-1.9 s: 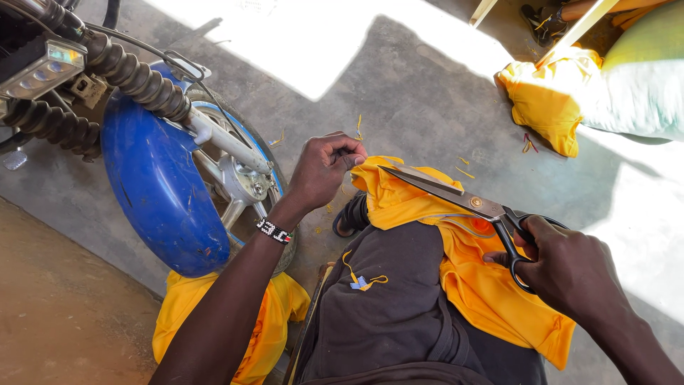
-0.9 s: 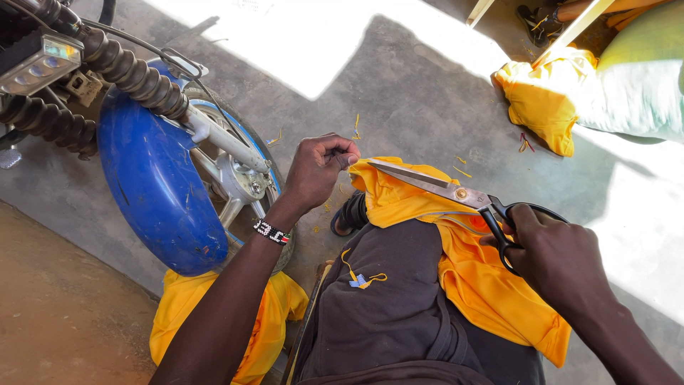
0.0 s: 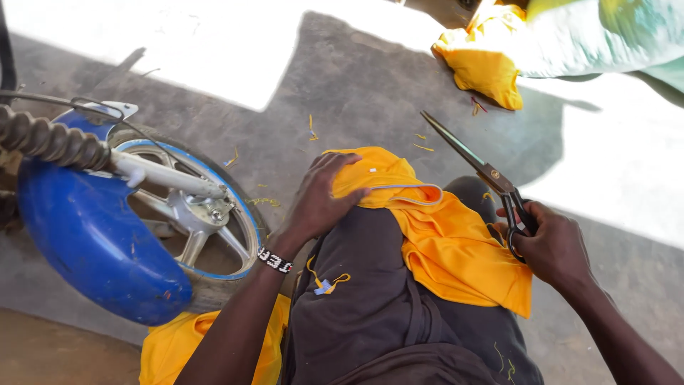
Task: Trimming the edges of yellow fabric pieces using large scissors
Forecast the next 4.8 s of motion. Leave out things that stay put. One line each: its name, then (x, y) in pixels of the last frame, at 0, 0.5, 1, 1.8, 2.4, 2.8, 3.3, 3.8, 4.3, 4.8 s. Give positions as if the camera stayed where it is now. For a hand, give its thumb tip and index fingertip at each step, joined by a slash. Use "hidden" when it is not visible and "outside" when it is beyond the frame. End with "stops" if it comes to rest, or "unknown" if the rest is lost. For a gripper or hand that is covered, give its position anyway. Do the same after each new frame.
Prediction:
large black-handled scissors: (493, 175) (524, 197) (494, 202) (676, 153) (532, 196) (391, 162) (393, 193) (458, 229) (429, 223) (415, 188)
yellow garment with gray stripes: (433, 227) (442, 230) (429, 225) (517, 125) (443, 204) (462, 212) (449, 211) (440, 216) (433, 213) (431, 214)
left hand: (360, 192)/(357, 161) (397, 197)/(411, 165) (337, 224)/(346, 223) (448, 3)/(441, 1) (312, 214)/(298, 208) (361, 215)/(358, 202) (361, 229)/(358, 217) (342, 219)/(344, 220) (340, 220)/(344, 217) (317, 224)/(293, 223)
right hand: (501, 231)/(503, 221) (529, 252)/(522, 247) (486, 259)/(499, 251) (604, 232)/(629, 221) (516, 262)/(524, 242) (387, 215)/(400, 207) (395, 255)/(409, 250) (486, 280)/(516, 270) (476, 267)/(494, 241) (435, 245)/(456, 225)

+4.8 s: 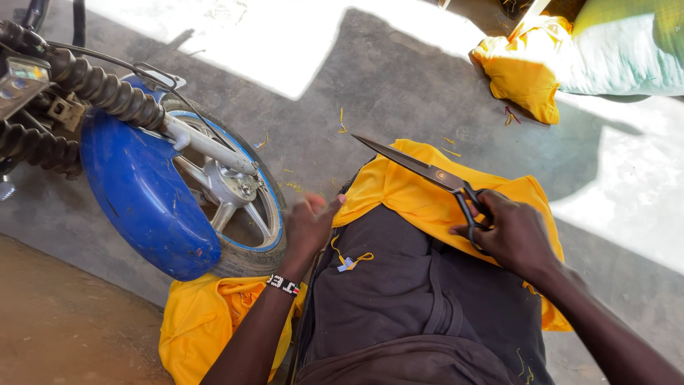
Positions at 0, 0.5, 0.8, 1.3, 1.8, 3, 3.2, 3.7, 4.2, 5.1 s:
large black-handled scissors: (440, 176) (429, 179) (433, 177) (463, 172) (545, 169) (452, 202) (458, 208) (478, 226) (483, 219) (468, 213)
yellow garment with gray stripes: (454, 203) (470, 201) (470, 201) (464, 200) (474, 208) (453, 219) stops
left hand: (341, 204)/(318, 201) (349, 215)/(341, 227) (346, 193)/(335, 187) (363, 174)/(360, 190) (408, 193)/(422, 151) (383, 211)/(385, 207) (375, 208)/(381, 208) (376, 204)/(376, 204) (373, 204)/(374, 202) (369, 203)/(371, 201)
right hand: (456, 233)/(478, 216) (438, 227)/(452, 223) (438, 226)/(453, 228) (463, 226)/(479, 229) (531, 231)/(553, 239) (459, 251)/(493, 256) (472, 261)/(505, 262) (510, 287)/(553, 269) (533, 276)/(562, 246) (522, 263)/(543, 242)

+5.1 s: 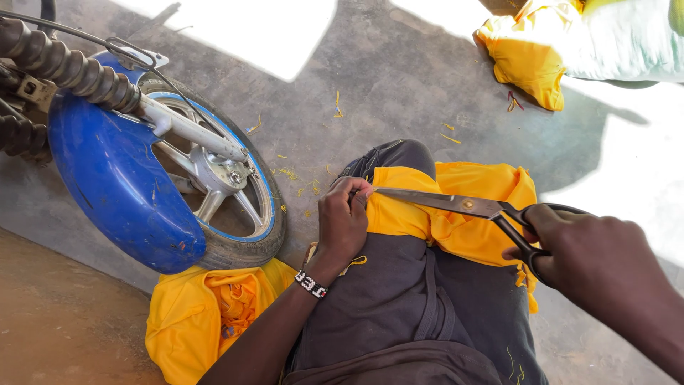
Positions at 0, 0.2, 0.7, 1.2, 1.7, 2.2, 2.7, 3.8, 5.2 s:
large black-handled scissors: (468, 205) (479, 211) (481, 218) (460, 208) (452, 203) (419, 163) (441, 145) (468, 129) (477, 208)
yellow garment with gray stripes: (451, 211) (451, 210) (451, 211) (447, 213) (450, 211) (470, 197) (473, 197) (461, 210) (440, 189)
left hand: (365, 194)/(367, 192) (364, 194)/(366, 192) (368, 200)/(369, 199) (363, 204)/(370, 193) (347, 201)/(359, 191) (393, 213)/(385, 210) (392, 193)/(401, 156) (377, 160)/(385, 173) (382, 202)/(368, 189)
right hand: (523, 260)/(546, 238) (510, 272)/(564, 255) (514, 290)/(570, 265) (518, 266)/(549, 227) (532, 242)/(535, 217) (414, 231)/(435, 230) (425, 214)/(443, 208) (448, 194)/(463, 194) (480, 270)/(496, 270)

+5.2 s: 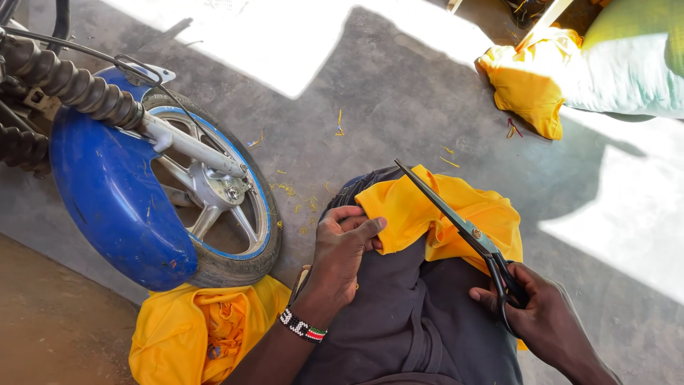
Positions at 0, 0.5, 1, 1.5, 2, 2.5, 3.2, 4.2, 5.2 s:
large black-handled scissors: (476, 235) (491, 263) (490, 259) (480, 254) (482, 257) (487, 259) (496, 265) (493, 257) (483, 244)
yellow garment with gray stripes: (438, 216) (462, 218) (471, 218) (473, 216) (473, 214) (475, 217) (479, 218) (477, 214) (475, 211)
left hand: (380, 227)/(366, 212) (429, 225)/(411, 178) (444, 234)/(425, 181) (446, 229)/(435, 190) (446, 236)/(434, 190) (443, 228)/(438, 194) (445, 221)/(441, 188) (444, 225)/(441, 197) (452, 237)/(440, 193)
right hand: (476, 300)/(493, 300) (489, 329)/(511, 322) (482, 329)/(519, 324) (475, 326)/(510, 322) (473, 334)/(512, 320) (473, 334)/(512, 318) (478, 334)/(515, 324) (478, 325)/(518, 314) (477, 310)/(511, 307)

